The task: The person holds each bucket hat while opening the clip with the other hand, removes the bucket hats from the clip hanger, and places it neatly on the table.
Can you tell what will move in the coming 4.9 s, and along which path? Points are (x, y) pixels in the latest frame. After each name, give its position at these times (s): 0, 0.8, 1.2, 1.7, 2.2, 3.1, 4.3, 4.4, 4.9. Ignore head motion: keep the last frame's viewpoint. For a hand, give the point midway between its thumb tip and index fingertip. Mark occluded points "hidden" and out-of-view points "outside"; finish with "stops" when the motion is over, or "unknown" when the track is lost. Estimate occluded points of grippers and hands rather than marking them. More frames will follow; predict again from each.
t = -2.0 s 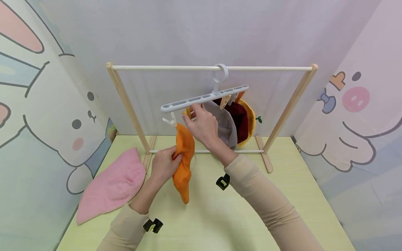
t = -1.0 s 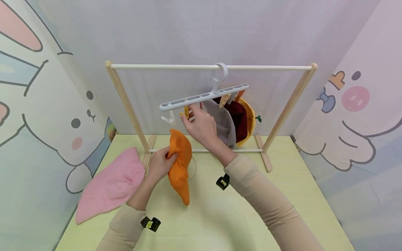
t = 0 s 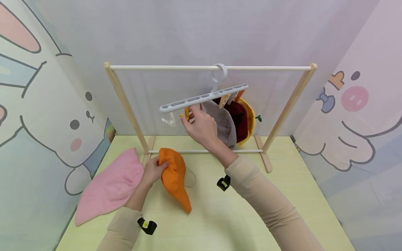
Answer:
orange bucket hat: (174, 177) (170, 184) (168, 185) (166, 185) stops
left hand: (166, 163) (155, 169) (149, 170) (142, 174) (142, 179) (145, 186) stops

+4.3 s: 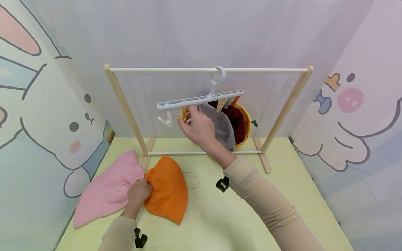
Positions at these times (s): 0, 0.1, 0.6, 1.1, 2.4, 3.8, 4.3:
gray bucket hat: (222, 129) (222, 129) (222, 129) (222, 129) (222, 129) (222, 129) (213, 133)
left hand: (146, 189) (146, 189) (145, 188) (149, 183) (168, 178) (187, 172) (192, 167)
right hand: (181, 114) (181, 114) (178, 112) (175, 110) (186, 109) (221, 113) (223, 120)

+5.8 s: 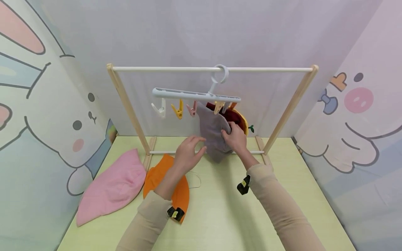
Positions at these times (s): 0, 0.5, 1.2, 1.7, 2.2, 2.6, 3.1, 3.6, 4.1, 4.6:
gray bucket hat: (214, 132) (216, 136) (217, 139) (218, 144) (217, 149) stops
left hand: (205, 145) (208, 142) (211, 139) (217, 129) (219, 119) (218, 114) (218, 111) (217, 109) (214, 107) (214, 108)
right hand: (225, 127) (228, 127) (228, 130) (227, 132) (226, 136) stops

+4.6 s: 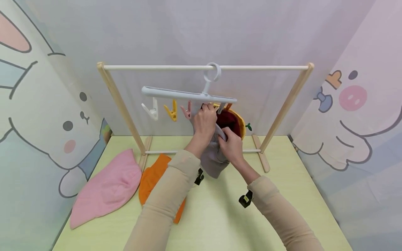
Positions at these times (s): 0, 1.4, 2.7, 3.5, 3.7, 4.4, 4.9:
gray bucket hat: (214, 149) (213, 148) hidden (213, 159) (213, 162) (213, 172) (210, 181)

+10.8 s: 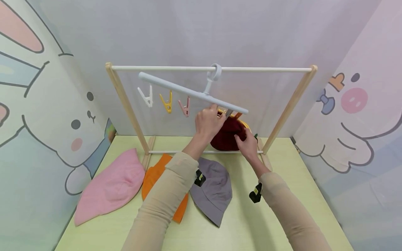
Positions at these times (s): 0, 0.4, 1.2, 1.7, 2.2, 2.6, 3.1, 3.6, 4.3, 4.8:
maroon bucket hat: (229, 135) (230, 135) (235, 142) (237, 144) (238, 148) (239, 149) (239, 150) (239, 151) (239, 155) (238, 158)
pale blue clip hanger: (197, 95) (197, 95) (197, 95) (199, 95) (201, 95) (202, 96) stops
left hand: (221, 111) (221, 112) (220, 112) (221, 112) (222, 112) (222, 113) (222, 113) (223, 116) (232, 118) (234, 118)
right hand: (239, 132) (243, 132) (250, 132) (252, 133) (251, 137) (251, 138) (251, 139) (250, 139) (247, 142) (244, 144)

